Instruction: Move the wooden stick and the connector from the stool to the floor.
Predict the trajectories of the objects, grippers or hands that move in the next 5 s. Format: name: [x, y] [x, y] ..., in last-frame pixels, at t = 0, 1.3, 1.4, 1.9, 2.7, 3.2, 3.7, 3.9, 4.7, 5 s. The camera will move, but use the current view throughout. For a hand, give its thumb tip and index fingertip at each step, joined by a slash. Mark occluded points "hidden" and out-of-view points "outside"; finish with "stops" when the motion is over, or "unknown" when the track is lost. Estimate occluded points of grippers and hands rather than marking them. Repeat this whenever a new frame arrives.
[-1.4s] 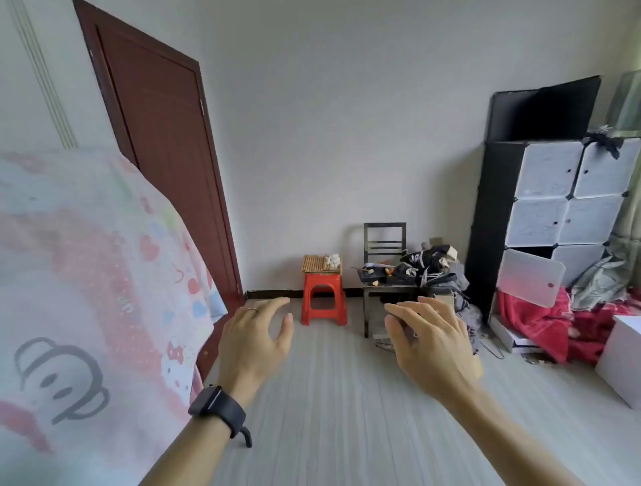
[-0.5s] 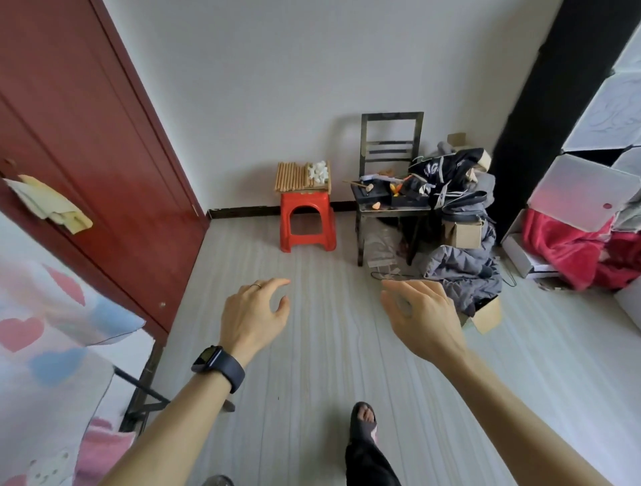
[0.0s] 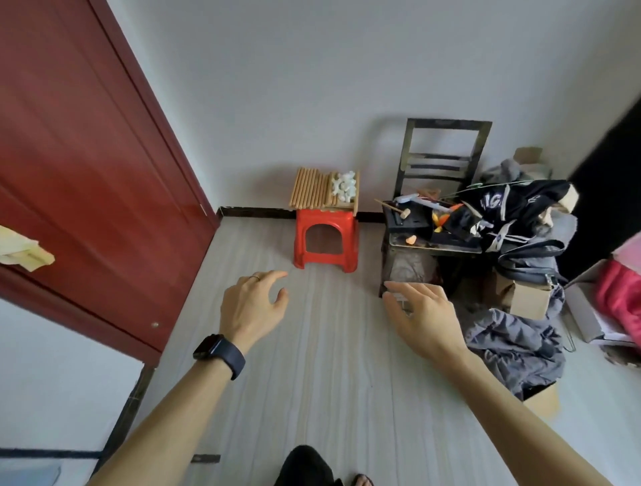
slatted wooden shelf panel: [324, 191] [324, 191] [324, 191] [326, 195] [339, 144] [401, 164] [483, 264] [524, 313] outside outside
pile of white plastic connectors: [345, 186] [345, 186] [345, 186] [346, 186] [363, 138] [426, 174] [513, 307] [553, 370] outside outside
bunch of wooden sticks: [303, 188] [303, 188] [303, 188] [302, 192] [315, 132] [386, 135] [475, 214] [523, 252] outside outside
left hand: [283, 288]/[284, 272] [294, 163]/[292, 167] [291, 166]/[290, 171] [296, 181]/[299, 188] [318, 115]/[315, 129] [402, 119]/[390, 139] [510, 204]/[490, 219] [569, 247]/[541, 259] outside outside
right hand: [388, 295]/[386, 284] [364, 164]/[362, 170] [364, 170]/[363, 176] [359, 189]/[355, 196] [380, 145]/[374, 156] [449, 178]/[432, 187] [553, 313]/[518, 320] [603, 390]/[560, 389] outside unknown

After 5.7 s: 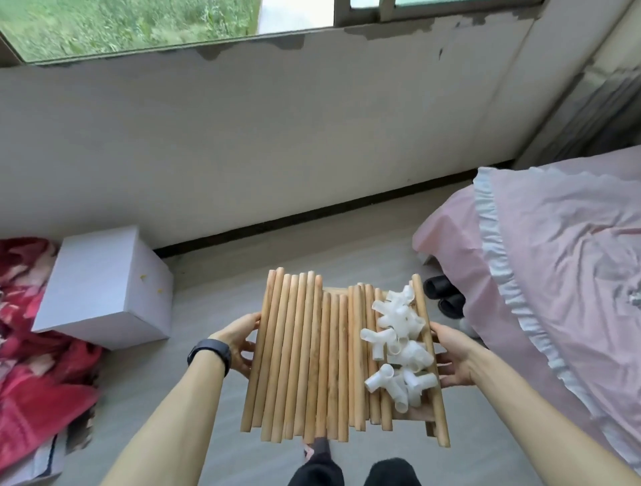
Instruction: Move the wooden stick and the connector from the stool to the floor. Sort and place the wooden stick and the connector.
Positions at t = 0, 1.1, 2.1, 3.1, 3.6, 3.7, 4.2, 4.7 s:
slatted wooden shelf panel: [344, 358] [332, 367] [323, 363] stops
pile of white plastic connectors: [400, 347] [355, 354] [345, 352] stops
bunch of wooden sticks: [280, 356] [306, 375] [298, 370] stops
left hand: [272, 314]/[271, 330] [288, 369]/[297, 374] [289, 361]/[283, 361] outside unknown
right hand: [416, 326]/[413, 347] [359, 339]/[356, 348] [345, 337]/[348, 335] outside unknown

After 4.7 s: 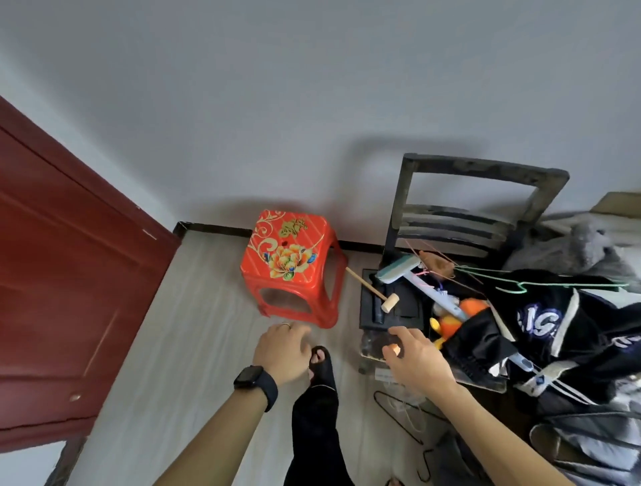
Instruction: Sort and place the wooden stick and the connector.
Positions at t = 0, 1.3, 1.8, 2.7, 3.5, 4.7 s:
small wooden mallet: [375, 291] [441, 294] hidden hidden hidden outside
left hand: [305, 342]/[309, 326] [381, 274]/[383, 272] outside unknown
right hand: [386, 346]/[390, 329] [431, 322]/[432, 320] unknown

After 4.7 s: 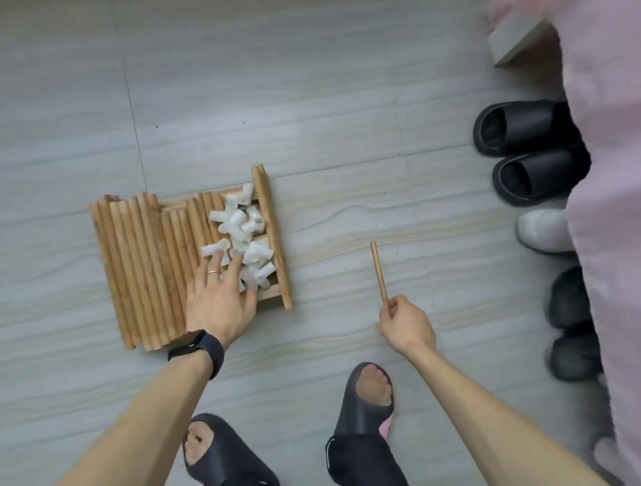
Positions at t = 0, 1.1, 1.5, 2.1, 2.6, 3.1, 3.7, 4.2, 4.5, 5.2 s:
slatted wooden shelf panel: [188, 259] [210, 270] [258, 274] [259, 274] [238, 287] [157, 328] [77, 333] [170, 299] [200, 289] [217, 288]
small wooden mallet: [382, 286] [331, 326] stops
pile of white plastic connectors: [242, 236] [250, 250] [307, 264] [306, 268] [281, 285] [186, 324] [95, 323] [191, 297] [225, 288] [245, 291]
bunch of wooden sticks: [128, 273] [151, 286] [205, 286] [205, 285] [181, 301] [98, 353] [20, 363] [116, 317] [147, 305] [165, 296]
white three-way plastic connector: hidden [193, 334] [268, 334] [266, 335] [233, 363] [107, 451] [0, 432] [128, 372] [176, 355] [203, 357]
left hand: [253, 285]/[238, 255] [140, 294]/[134, 293] [193, 299]/[187, 283] [201, 288]/[186, 280] [174, 299]/[163, 293] [80, 347]/[86, 348] [2, 365]/[21, 358] [96, 322]/[108, 312] [141, 306]/[126, 305] [158, 305]/[145, 291]
right hand: [385, 305]/[388, 310] [279, 247]/[264, 266] [342, 261]/[321, 269] [333, 255]/[318, 263] [304, 274]/[298, 267] [219, 287]/[208, 305] [127, 300]/[141, 304] [222, 287]/[224, 290] [252, 289]/[256, 291] [302, 300]/[315, 283]

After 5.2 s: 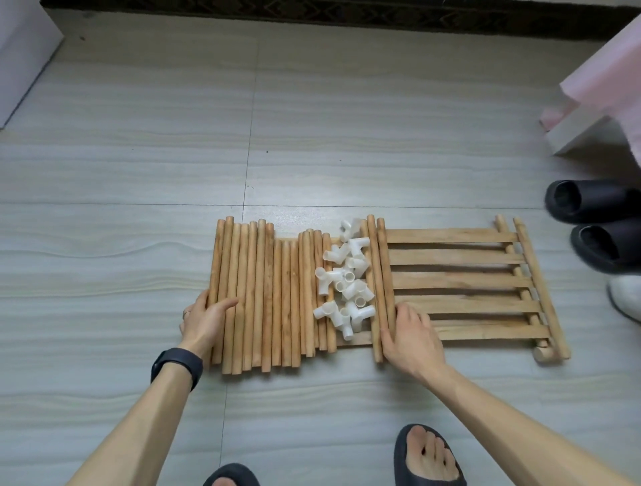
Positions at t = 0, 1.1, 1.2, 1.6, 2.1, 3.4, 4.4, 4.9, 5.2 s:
bunch of wooden sticks: [236, 296] [244, 305] [244, 305] [248, 305] [260, 308] [120, 359] [123, 336] [101, 353] [101, 353]
bunch of wooden sticks: hidden [328, 298] [328, 298] [329, 300] [339, 303] [214, 307] [148, 348] [127, 342] [127, 342]
bunch of wooden sticks: hidden hidden hidden hidden hidden hidden [238, 299] [238, 299] [253, 307]
white three-way plastic connector: [330, 312] [305, 418] stops
left hand: [237, 295]/[215, 288] [238, 311]/[215, 296] [240, 309]/[215, 296] [259, 295]/[235, 282] [261, 289]/[230, 278] [120, 331]/[117, 326] [125, 340]/[97, 321] [154, 318]/[122, 293] [271, 301]/[254, 267]
right hand: [384, 325]/[396, 312] [323, 248]/[330, 228] [314, 245]/[324, 227] [299, 257]/[325, 238] [306, 253]/[321, 261] [178, 234]/[195, 230] [150, 338]/[168, 315] [202, 317]/[206, 304] [307, 301]/[311, 296]

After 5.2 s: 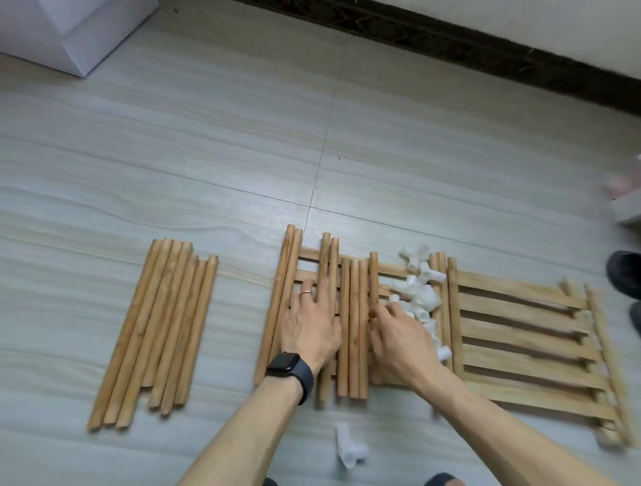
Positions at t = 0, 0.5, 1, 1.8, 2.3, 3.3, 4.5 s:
bunch of wooden sticks: [327, 316] [322, 304] [280, 289] [141, 327] [150, 321] stops
bunch of wooden sticks: [359, 326] [367, 325] [372, 304] [213, 334] stops
single wooden stick: [287, 301] [287, 301] [287, 301] [287, 301] [287, 301] [198, 252] [97, 310]
single wooden stick: hidden [318, 321] [318, 321] [318, 321] [318, 321] [301, 320] [239, 330]
left hand: [336, 312]/[324, 272] [327, 305]/[311, 277] [290, 280]/[272, 255] [143, 309]/[101, 289] [180, 310]/[138, 285] [180, 279]/[180, 274] [173, 317]/[126, 296]
right hand: [372, 321]/[374, 315] [351, 311]/[384, 305] [358, 290]/[369, 293] [216, 328]/[245, 298] [237, 333]/[246, 304] [287, 341]/[296, 352] [223, 366]/[243, 341]

